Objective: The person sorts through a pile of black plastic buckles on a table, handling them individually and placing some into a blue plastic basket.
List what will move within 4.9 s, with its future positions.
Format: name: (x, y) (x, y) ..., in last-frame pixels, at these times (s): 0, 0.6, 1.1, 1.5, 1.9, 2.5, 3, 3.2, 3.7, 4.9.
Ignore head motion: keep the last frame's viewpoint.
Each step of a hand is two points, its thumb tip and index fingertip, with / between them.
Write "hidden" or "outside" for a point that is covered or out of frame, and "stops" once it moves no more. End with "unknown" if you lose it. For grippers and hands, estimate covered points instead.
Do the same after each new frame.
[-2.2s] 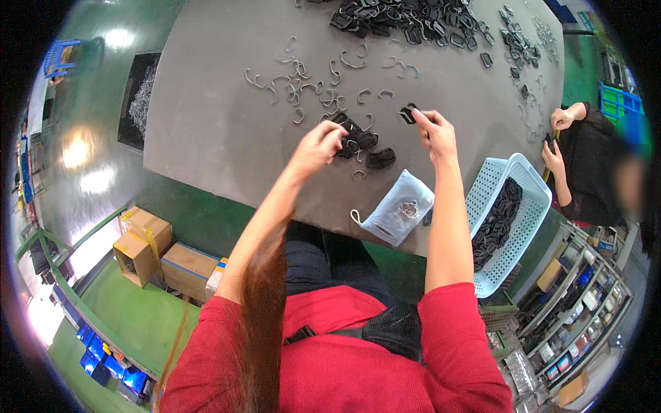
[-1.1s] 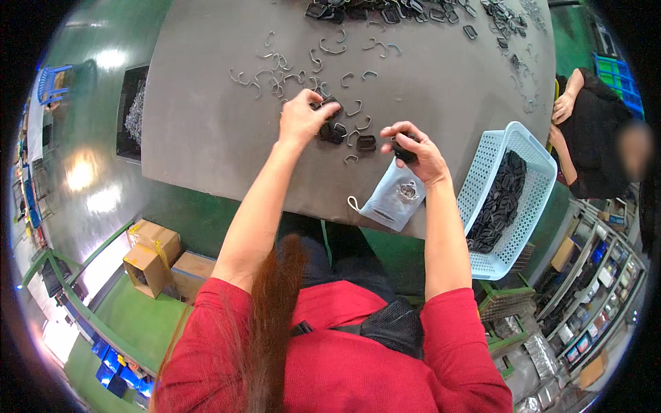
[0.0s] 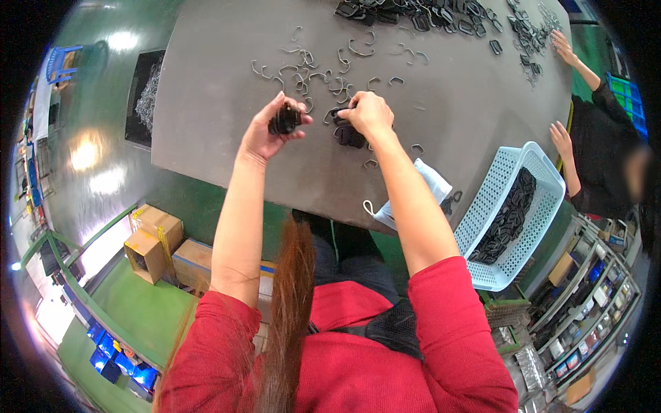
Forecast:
handful of black plastic buckles: (342, 116) (360, 137) (381, 139) (392, 133) (510, 230) hidden hidden hidden hidden hidden
handful of black plastic buckles: (285, 120) (335, 138) (337, 132) (333, 131) (514, 209) hidden hidden hidden hidden hidden
bunch of metal hooks: (312, 74) (312, 74) (312, 74) (312, 74) (312, 74) (312, 74) (312, 77) (300, 82) (244, 86) hidden
left hand: (287, 94)/(295, 101) (329, 143)/(322, 139) (335, 138)/(322, 129) (339, 138)/(321, 127) (510, 209)/(500, 195) (377, 174)/(392, 146) (413, 60)/(419, 39) (330, 59)/(329, 35) (380, 133)/(395, 113) (243, 6)/outside
right hand: (342, 110)/(356, 101) (362, 143)/(374, 132) (374, 148)/(385, 146) (390, 140)/(396, 139) (513, 219)/(512, 218) (487, 238)/(494, 235) (495, 244)/(501, 239) (485, 237)/(490, 231) (495, 213)/(503, 204) (400, 80)/(406, 74)

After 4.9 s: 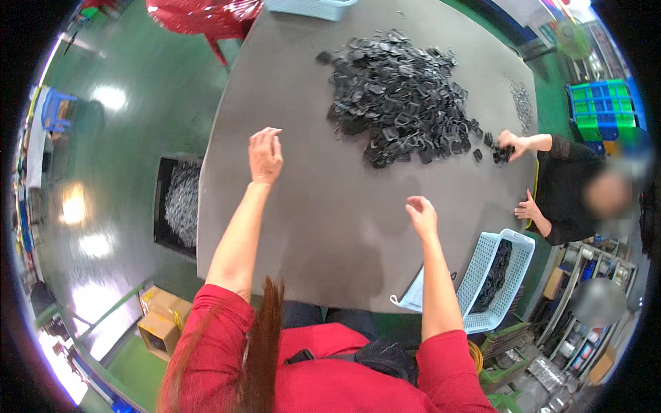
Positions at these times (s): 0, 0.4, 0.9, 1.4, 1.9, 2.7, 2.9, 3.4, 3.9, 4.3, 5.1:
heap of black buckles with hooks: (386, 148) (373, 148) (367, 211) (363, 220) (352, 218) (355, 226) stops
handful of black plastic buckles: hidden hidden hidden hidden hidden (331, 190) (325, 186) (312, 183) (339, 191) (353, 210) (415, 233)
handful of black plastic buckles: hidden hidden hidden hidden hidden (401, 216) (375, 194) (392, 216) (386, 184) (378, 211) (433, 240)
left hand: (276, 138)/(277, 130) (365, 113)/(366, 105) (362, 191)/(360, 187) (336, 188)/(332, 179) (347, 185)/(332, 180) (329, 185)/(330, 183) (328, 178)/(330, 180) (323, 163)/(324, 176) (349, 198)/(347, 193) (360, 215)/(352, 198) (423, 237)/(416, 228)
right hand: (408, 206)/(411, 199) (385, 137)/(395, 141) (391, 211)/(394, 208) (406, 243)/(412, 233) (384, 219)/(390, 212) (402, 201)/(401, 202) (368, 199)/(380, 189) (401, 205)/(397, 201) (386, 185)/(393, 183) (377, 217)/(387, 204) (428, 244)/(434, 236)

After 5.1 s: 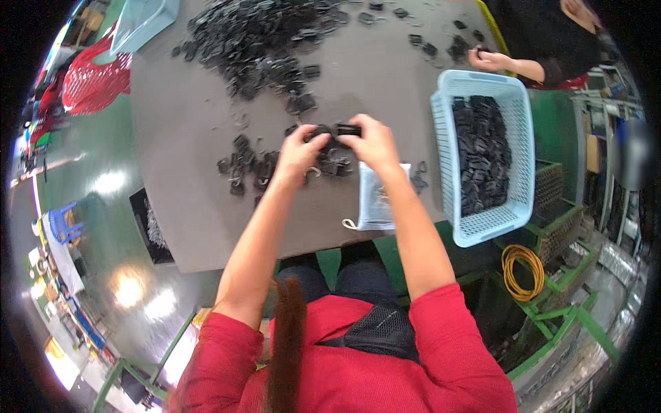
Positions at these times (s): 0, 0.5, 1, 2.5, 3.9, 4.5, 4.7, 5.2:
handful of black plastic buckles: hidden hidden (366, 136) (328, 128) (356, 116) (396, 133) (427, 143) hidden
handful of black plastic buckles: hidden hidden hidden (258, 145) (290, 153) (312, 159) (335, 152) (310, 149)
left hand: (327, 134)/(322, 128) (378, 126)/(367, 109) (338, 141)/(333, 134) (256, 132)/(260, 130) (300, 150)/(287, 145) (321, 148)/(318, 143) (343, 142)/(342, 141) (312, 126)/(318, 132)
right hand: (341, 138)/(351, 126) (451, 135)/(450, 126) (366, 131)/(365, 128) (320, 137)/(330, 124) (353, 112)/(360, 114) (397, 127)/(403, 133) (431, 135)/(436, 143) (406, 147)/(407, 136)

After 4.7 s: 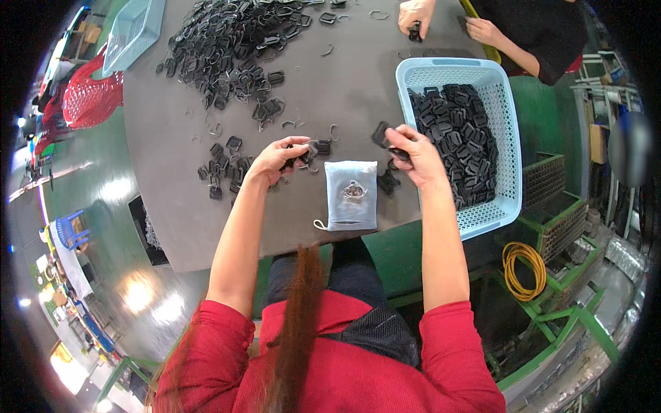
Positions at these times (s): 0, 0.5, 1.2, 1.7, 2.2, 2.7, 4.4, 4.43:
handful of black plastic buckles: (301, 155) (274, 153) (296, 152) (282, 156) (455, 132) hidden hidden hidden
black plastic buckles: hidden hidden (326, 154) (337, 140) (474, 145) hidden hidden hidden
handful of black plastic buckles: hidden hidden hidden hidden hidden (222, 148) (200, 211) (200, 211)
handful of black plastic buckles: hidden hidden hidden hidden hidden (238, 142) (222, 156) (225, 155)
left hand: (307, 144)/(308, 143) (274, 132)/(281, 137) (299, 157)/(289, 155) (284, 154)/(283, 159) (448, 124)/(432, 115) (221, 147)/(210, 142) (196, 192)/(202, 198) (203, 192)/(206, 198)
right hand: (389, 130)/(397, 138) (369, 144)/(369, 133) (329, 159)/(335, 145) (335, 152)/(343, 134) (471, 152)/(481, 141) (238, 143)/(237, 128) (211, 159)/(215, 159) (213, 160)/(218, 161)

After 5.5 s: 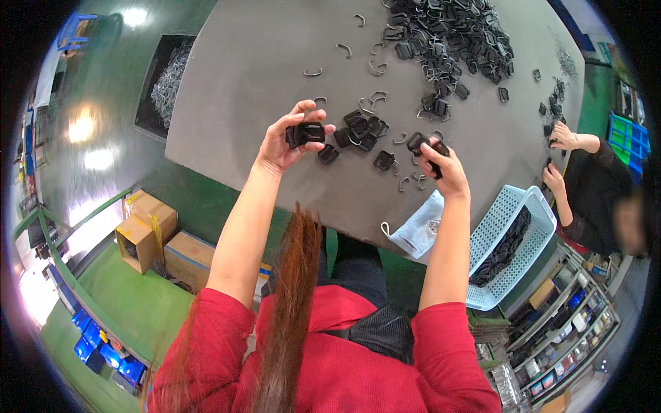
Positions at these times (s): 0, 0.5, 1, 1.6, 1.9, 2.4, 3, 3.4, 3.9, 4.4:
handful of black plastic buckles: (306, 134) (357, 125) (346, 126) (519, 243) hidden hidden hidden hidden hidden hidden
handful of black plastic buckles: (428, 151) (386, 122) (376, 131) (516, 257) hidden hidden hidden hidden hidden hidden
small stack of black buckles: hidden hidden hidden hidden hidden (313, 124) (321, 154) (396, 161) hidden hidden
small stack of black buckles: hidden hidden hidden hidden hidden (395, 155) (352, 147) (440, 173) (499, 272) hidden
left hand: (301, 111)/(312, 110) (360, 132)/(344, 112) (350, 135)/(343, 123) (519, 241)/(522, 220) (389, 149)/(391, 131) (315, 107)/(319, 109) (319, 152)/(310, 153) (403, 154)/(398, 162) (464, 198)/(484, 185) (421, 145)/(436, 126)
right hand: (426, 145)/(427, 150) (380, 129)/(385, 124) (379, 137)/(381, 126) (511, 253)/(526, 250) (440, 185)/(444, 176) (384, 152)/(386, 153) (360, 151)/(369, 144) (444, 175)/(448, 178) (493, 270)/(502, 269) (492, 247)/(498, 242)

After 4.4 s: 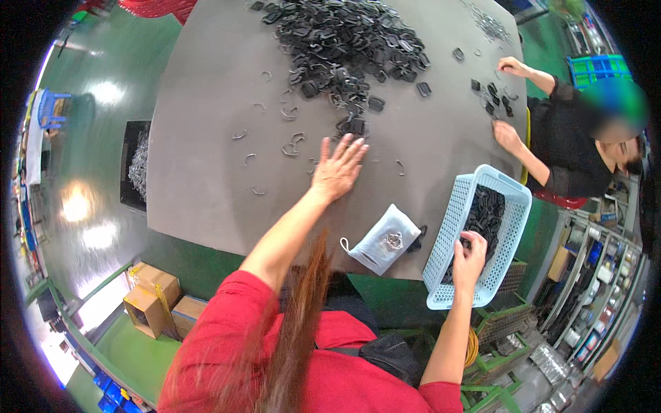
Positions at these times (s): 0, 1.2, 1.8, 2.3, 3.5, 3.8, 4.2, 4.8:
bunch of metal hooks: (299, 153) (214, 158) stops
heap of black buckles with hooks: (352, 114) (343, 143) (340, 153) (342, 161) stops
handful of black plastic buckles: hidden hidden hidden (291, 115) (260, 114) (266, 142) (302, 155) (302, 166)
handful of black plastic buckles: hidden hidden (383, 153) (395, 160) (357, 117) (316, 120) (365, 122) (362, 131)
left hand: (355, 168)/(363, 145) (316, 120)/(314, 110) (347, 129)/(344, 118) (294, 102)/(295, 105) (260, 96)/(269, 105) (277, 122)/(274, 131) (306, 158)/(294, 155) (311, 162)/(309, 165)
right hand: (456, 242)/(461, 234) (371, 142)/(377, 130) (389, 152)/(386, 159) (402, 159)/(405, 163) (344, 104)/(346, 103) (317, 116)/(326, 115) (349, 117)/(352, 114) (362, 144)/(368, 140)

